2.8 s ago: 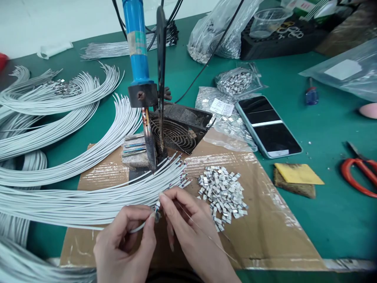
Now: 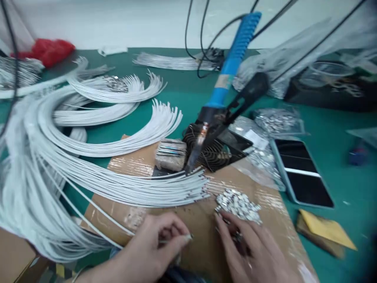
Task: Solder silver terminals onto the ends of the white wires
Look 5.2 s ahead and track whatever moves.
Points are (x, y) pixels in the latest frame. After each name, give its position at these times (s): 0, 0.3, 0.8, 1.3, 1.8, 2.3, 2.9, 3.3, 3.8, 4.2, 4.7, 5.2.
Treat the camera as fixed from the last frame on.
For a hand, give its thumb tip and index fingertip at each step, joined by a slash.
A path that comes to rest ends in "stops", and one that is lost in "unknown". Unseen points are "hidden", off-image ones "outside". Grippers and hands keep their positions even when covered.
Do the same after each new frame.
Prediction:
thin solder wire: hidden (233, 259) (252, 243) (233, 264) (232, 261) (228, 252) (231, 256) (233, 249) (215, 252) (224, 240) hidden hidden
white wire: (112, 242) (112, 235) (115, 231) (114, 229) (115, 227) (113, 228) (114, 228) (117, 229) (122, 230) (120, 230) (164, 224) (117, 237)
white wire: (112, 219) (111, 213) (114, 209) (115, 210) (114, 210) (112, 212) (111, 211) (114, 209) (121, 205) (121, 211) (118, 214) (115, 218)
left hand: (186, 236)/(188, 244) (186, 224)/(179, 237) (186, 222)/(177, 238) (182, 213)/(176, 232) (184, 217)/(176, 229) (184, 224)/(173, 236) (182, 215)/(174, 227) (184, 219)/(179, 234) (195, 212)/(180, 226) (195, 222)/(184, 227) (191, 224)/(178, 222) (187, 211)/(177, 219)
right hand: (219, 223)/(219, 215) (197, 224)/(190, 224) (214, 215)/(208, 225) (189, 223)/(183, 217) (189, 223)/(183, 217) (186, 231)/(182, 234) (187, 223)/(178, 224) (193, 223)/(188, 230) (188, 223)/(186, 224) (202, 215)/(199, 236) (263, 220)/(256, 239) outside

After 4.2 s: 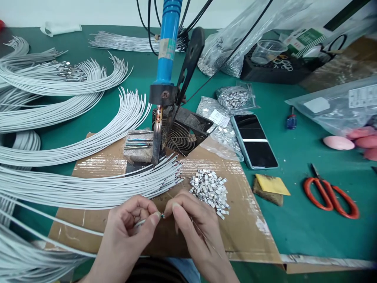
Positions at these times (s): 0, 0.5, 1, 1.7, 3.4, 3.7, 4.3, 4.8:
red-handled scissors: (327, 194) (327, 194) (331, 196) (177, 251) hidden (361, 200) stops
thin solder wire: (191, 222) hidden hidden hidden hidden hidden (202, 246) (195, 230)
white wire: (77, 251) (136, 222) (75, 259) (71, 259) (66, 261) (72, 260) (78, 257) (79, 255)
white wire: (77, 227) (75, 232) (73, 237) (68, 236) (67, 241) (70, 234) (76, 228) (77, 227)
left hand: (165, 213)/(156, 220) (162, 215)/(152, 215) (156, 204)/(150, 212) (150, 215)/(153, 223) (155, 215)/(153, 214) (159, 212)/(148, 224) (160, 215)/(152, 224) (161, 217)/(155, 224)
right hand: (171, 204)/(171, 224) (224, 193)/(220, 211) (317, 189)/(324, 200) (168, 236)/(190, 255) unknown

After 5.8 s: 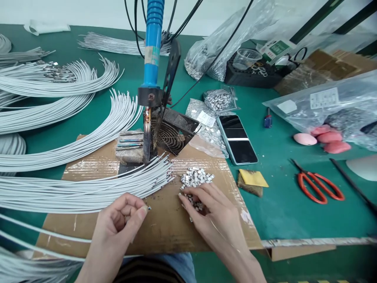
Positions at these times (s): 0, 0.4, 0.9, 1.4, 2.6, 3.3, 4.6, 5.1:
thin solder wire: (217, 230) (210, 231) (201, 233) (189, 235) (191, 238) hidden (196, 230) hidden
white wire: (68, 258) (55, 261) (66, 262) (61, 263) (63, 258) (63, 257) (72, 251) (71, 250)
white wire: (68, 237) (55, 240) (65, 242) (58, 242) (64, 234) (63, 234) (69, 230) (71, 231)
small silver terminal: hidden hidden (177, 206) (150, 220) (153, 210) (152, 210) (155, 212) (159, 207)
left hand: (150, 203)/(143, 213) (146, 201)/(142, 212) (151, 207)/(142, 214) (151, 208)/(140, 222) (142, 206)/(141, 213) (149, 211)/(143, 215) (154, 215)/(148, 222) (152, 208)/(149, 216)
right hand: (183, 194)/(182, 195) (186, 192)/(185, 193) (177, 197)/(172, 205) (150, 212)/(146, 213) (157, 212)/(150, 210) (164, 218)/(154, 213) (156, 207)/(153, 204) (178, 198)/(158, 193)

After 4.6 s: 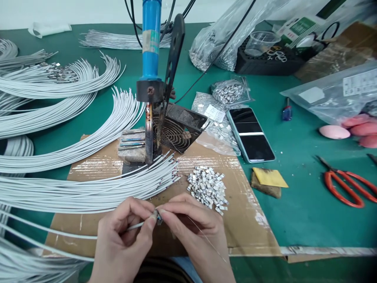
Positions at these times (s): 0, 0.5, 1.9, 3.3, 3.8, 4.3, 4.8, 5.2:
thin solder wire: (205, 237) hidden (185, 209) (189, 203) stops
white wire: (74, 256) (73, 255) (70, 234) (70, 223) stops
white wire: (71, 234) (73, 235) (72, 218) (71, 209) stops
small silver terminal: (160, 215) (164, 210) (150, 174) (151, 167) stops
left hand: (158, 218)/(152, 226) (157, 212)/(153, 219) (146, 176)/(145, 182) (146, 168)/(145, 172) stops
right hand: (161, 210)/(157, 207) (184, 201)/(162, 196) (162, 184)/(163, 193) (162, 175)/(164, 185) stops

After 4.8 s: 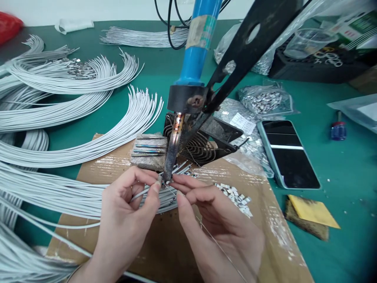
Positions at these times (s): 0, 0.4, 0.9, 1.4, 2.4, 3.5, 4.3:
thin solder wire: (216, 242) (214, 242) (214, 242) (213, 240) (210, 239) (207, 244) hidden
white wire: (74, 247) (73, 247) (71, 247) (71, 248) (69, 249) (68, 254) outside
white wire: (77, 227) (76, 228) (74, 227) (75, 228) (73, 229) (73, 234) (138, 242)
small silver terminal: (167, 182) (167, 183) (167, 183) (167, 183) (167, 185) (167, 187) outside
left hand: (160, 182)/(159, 190) (160, 184)/(160, 190) (161, 184)/(161, 191) (161, 184)/(161, 192) (162, 186)/(161, 194) (162, 189)/(162, 195) (136, 255)/(150, 251)
right hand: (177, 194)/(180, 205) (178, 194)/(181, 207) (177, 196)/(180, 206) (177, 196)/(180, 206) (177, 193)/(176, 202) (175, 195)/(173, 205) (263, 245)/(226, 235)

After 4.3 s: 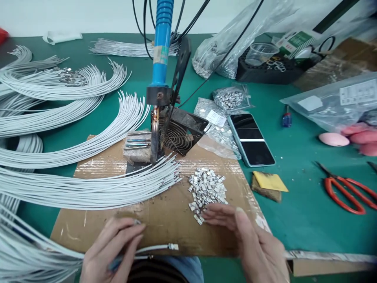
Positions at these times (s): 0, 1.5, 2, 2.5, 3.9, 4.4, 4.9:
red-handled scissors: (348, 191) (348, 191) (350, 192) (226, 262) (204, 251) (329, 233) hidden
white wire: (134, 222) (100, 246) (79, 243) (79, 238) (80, 241) (79, 238) (71, 239)
left hand: (134, 235)/(145, 227) (176, 245)/(163, 264) (163, 213)/(164, 220) (160, 210)/(162, 220) (161, 222)/(167, 234) (138, 199)/(138, 192) (140, 215)/(140, 205)
right hand: (231, 207)/(208, 208) (190, 232)/(189, 245) (338, 184)/(359, 192) (194, 246)/(226, 264) (193, 229)/(213, 259) (299, 222)/(311, 230) unknown

